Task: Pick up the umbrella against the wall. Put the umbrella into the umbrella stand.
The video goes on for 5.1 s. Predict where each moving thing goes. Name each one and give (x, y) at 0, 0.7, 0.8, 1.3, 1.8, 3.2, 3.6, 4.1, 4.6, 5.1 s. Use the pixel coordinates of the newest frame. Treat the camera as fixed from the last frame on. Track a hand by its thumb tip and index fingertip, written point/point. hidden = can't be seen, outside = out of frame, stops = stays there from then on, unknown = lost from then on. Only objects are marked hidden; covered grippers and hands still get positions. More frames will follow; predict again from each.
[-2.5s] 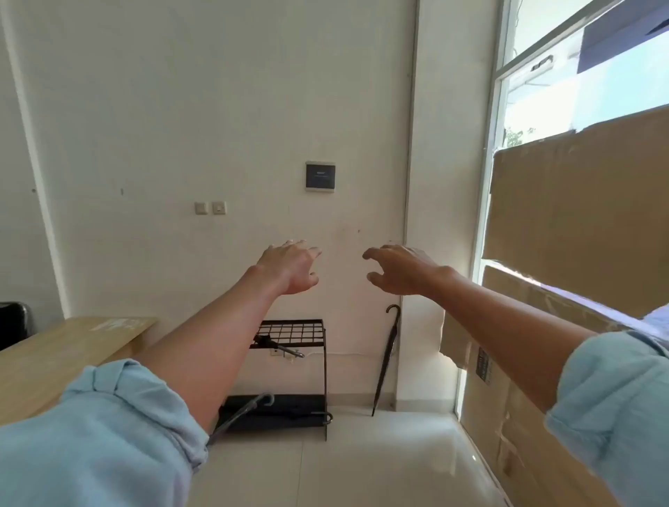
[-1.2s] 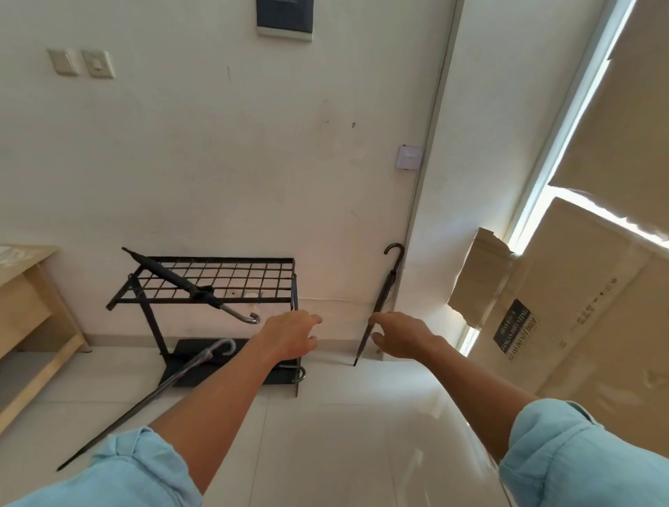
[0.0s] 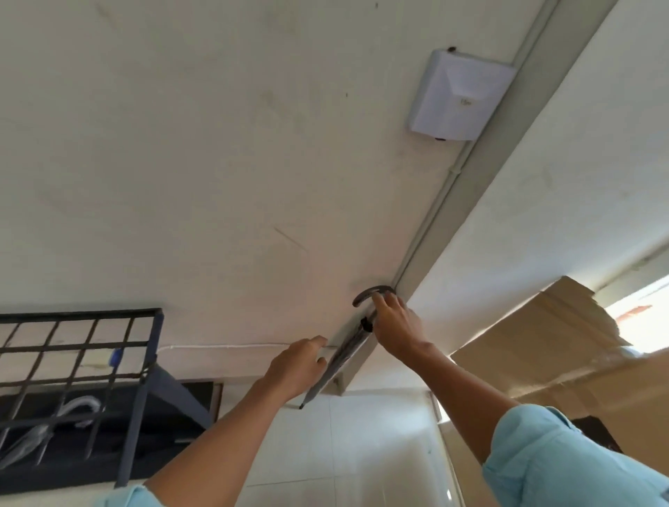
black umbrella in plastic sleeve with barcode label: (348, 348) (345, 341) (344, 343) (325, 363) (264, 331) outside outside outside outside (32, 357)
left hand: (323, 357)/(326, 338) (351, 347)/(345, 324) (349, 345)/(349, 336) (333, 337)/(333, 332) (233, 297)/(228, 267) unknown
right hand: (379, 320)/(373, 295) (343, 301)/(340, 290) (341, 301)/(340, 290) (323, 378)/(334, 353) (228, 407)/(240, 380) outside outside outside outside outside

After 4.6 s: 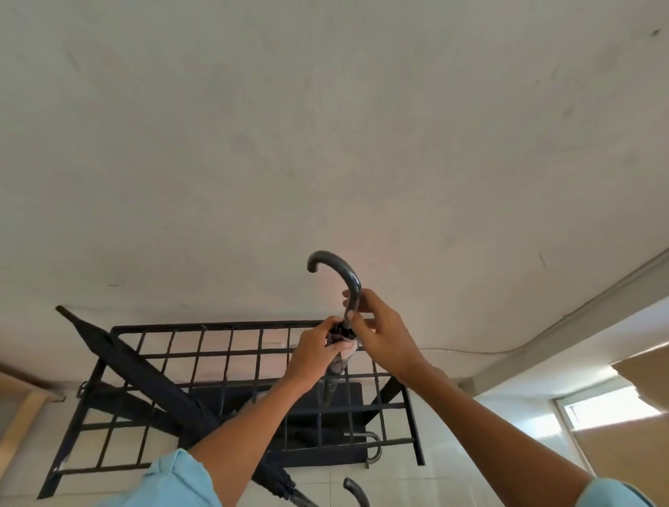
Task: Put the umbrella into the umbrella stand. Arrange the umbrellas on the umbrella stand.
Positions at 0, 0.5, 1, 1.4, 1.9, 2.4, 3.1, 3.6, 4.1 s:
plain black umbrella: (178, 405) (178, 405) (178, 405) (178, 405) (178, 405) (178, 405) (182, 427) (184, 422) (180, 424)
left hand: (353, 342)/(352, 328) (344, 354)/(341, 342) (343, 360)/(338, 350) (340, 366)/(338, 344) (339, 361)/(333, 338) (329, 366)/(319, 338) (179, 421)/(202, 400) (182, 425)/(203, 393) (173, 412)/(193, 385)
right hand: (351, 311)/(344, 296) (339, 331)/(331, 325) (339, 345)/(330, 338) (336, 340)/(332, 331) (334, 339)/(331, 338) (338, 351)/(346, 330) (224, 478)/(246, 433) (253, 466)/(246, 436) (236, 461)/(238, 418)

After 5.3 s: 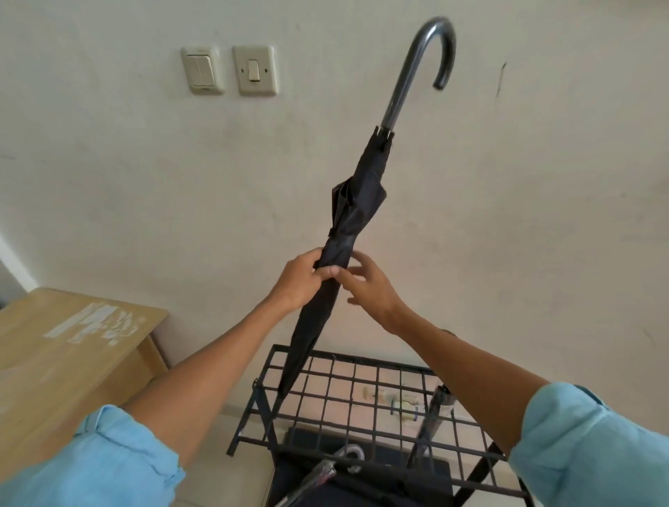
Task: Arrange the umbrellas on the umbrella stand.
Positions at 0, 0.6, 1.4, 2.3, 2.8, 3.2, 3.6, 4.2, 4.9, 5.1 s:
plain black umbrella: (345, 230) (343, 221) (414, 256) (399, 356) (387, 385) (385, 395) (388, 396) (388, 403) stops
left hand: (336, 265)/(335, 254) (330, 288)/(326, 270) (409, 313)/(403, 295) (412, 337)/(410, 326) (400, 372)/(394, 361) (398, 383)/(393, 374) (399, 378)/(396, 372) (398, 385)/(396, 380) (395, 384)/(394, 374) (396, 384)/(391, 375)
right hand: (330, 267)/(345, 254) (321, 234)/(335, 220) (397, 267)/(407, 255) (388, 367)/(392, 356) (389, 385)/(389, 371) (391, 390)/(387, 374) stops

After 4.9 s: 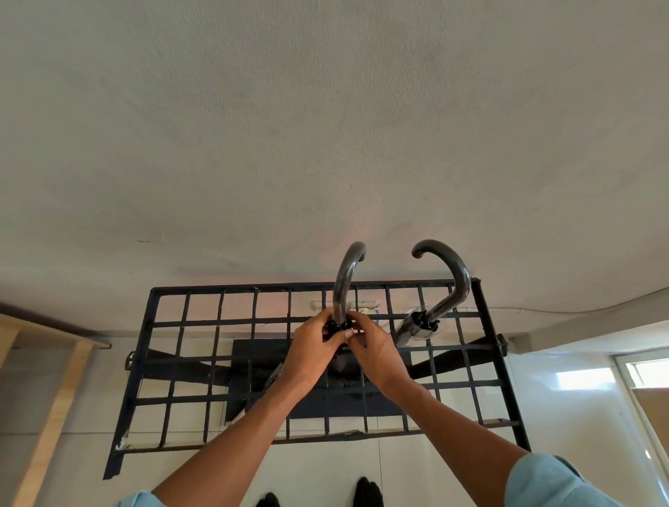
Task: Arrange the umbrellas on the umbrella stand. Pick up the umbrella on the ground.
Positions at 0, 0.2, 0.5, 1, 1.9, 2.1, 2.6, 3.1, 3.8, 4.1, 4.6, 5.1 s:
umbrella with plastic-wrapped handle and tag: (270, 381) (270, 381) (270, 381) (270, 381) (270, 381) (270, 381) (270, 381) (231, 438) (225, 445) (206, 469) outside outside
left hand: (351, 332)/(348, 317) (352, 332)/(344, 318) (357, 337)/(341, 320) (339, 358)/(316, 331) outside outside (243, 462)/(247, 453) (237, 438)/(230, 418) (228, 443)/(224, 429) (206, 467)/(204, 454) outside outside
right hand: (348, 333)/(344, 314) (349, 333)/(345, 315) (354, 340)/(347, 318) (363, 355)/(357, 330) outside outside (281, 450)/(280, 436) (268, 411)/(264, 393) (248, 411)/(244, 406) (237, 431)/(239, 427) outside outside

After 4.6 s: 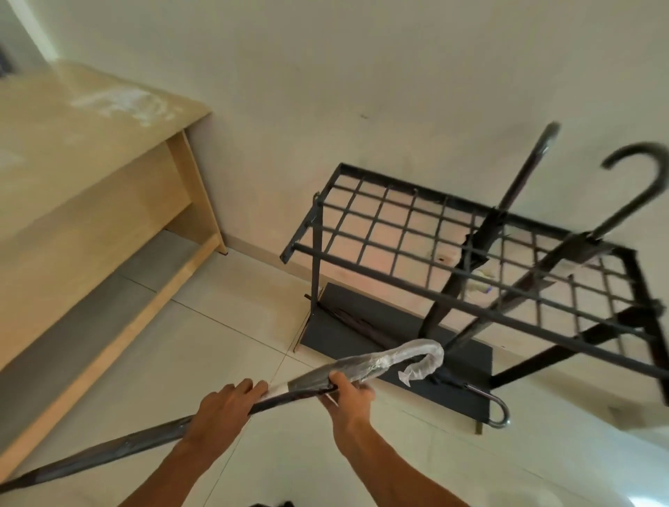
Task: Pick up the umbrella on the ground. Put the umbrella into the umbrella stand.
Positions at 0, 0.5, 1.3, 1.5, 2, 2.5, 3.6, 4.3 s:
umbrella with plastic-wrapped handle and tag: (267, 397) (321, 375) outside outside outside outside (505, 52) (449, 159)
left hand: (237, 449)/(254, 404) (329, 399)/(316, 357) (522, 44)/(508, 32) outside outside outside outside (465, 145)/(460, 143)
right hand: (329, 379)/(350, 376) (460, 329)/(478, 319) outside outside outside outside (497, 56)/(498, 38) (463, 163)/(456, 150)

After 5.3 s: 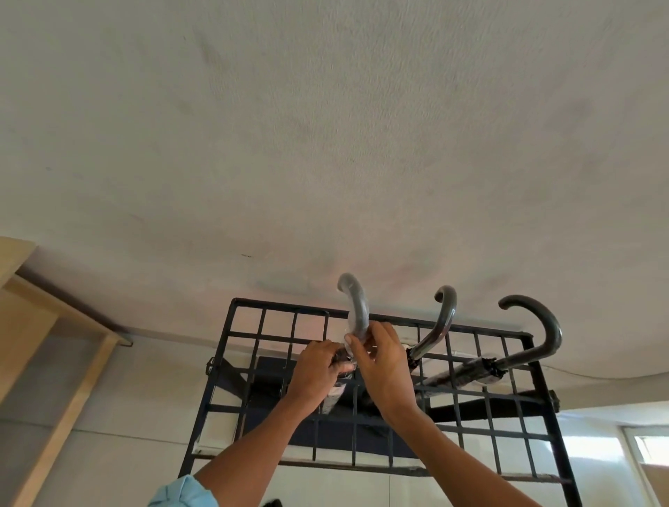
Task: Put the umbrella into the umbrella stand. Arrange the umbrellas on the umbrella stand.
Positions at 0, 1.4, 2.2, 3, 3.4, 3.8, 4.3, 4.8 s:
umbrella with plastic-wrapped handle and tag: (343, 366) (338, 355) (335, 355) (325, 353) stops
left hand: (354, 360)/(349, 358) (348, 362)/(341, 350) (348, 370)/(340, 346) (328, 376)/(322, 349) (370, 479)/(381, 462) outside (354, 466)/(358, 460) (351, 437)/(355, 423)
right hand: (350, 335)/(355, 336) (342, 317)/(345, 312) (344, 331)/(352, 298) (359, 371)/(369, 341) (412, 498)/(408, 463) outside (381, 468)/(381, 458) (383, 438)/(384, 418)

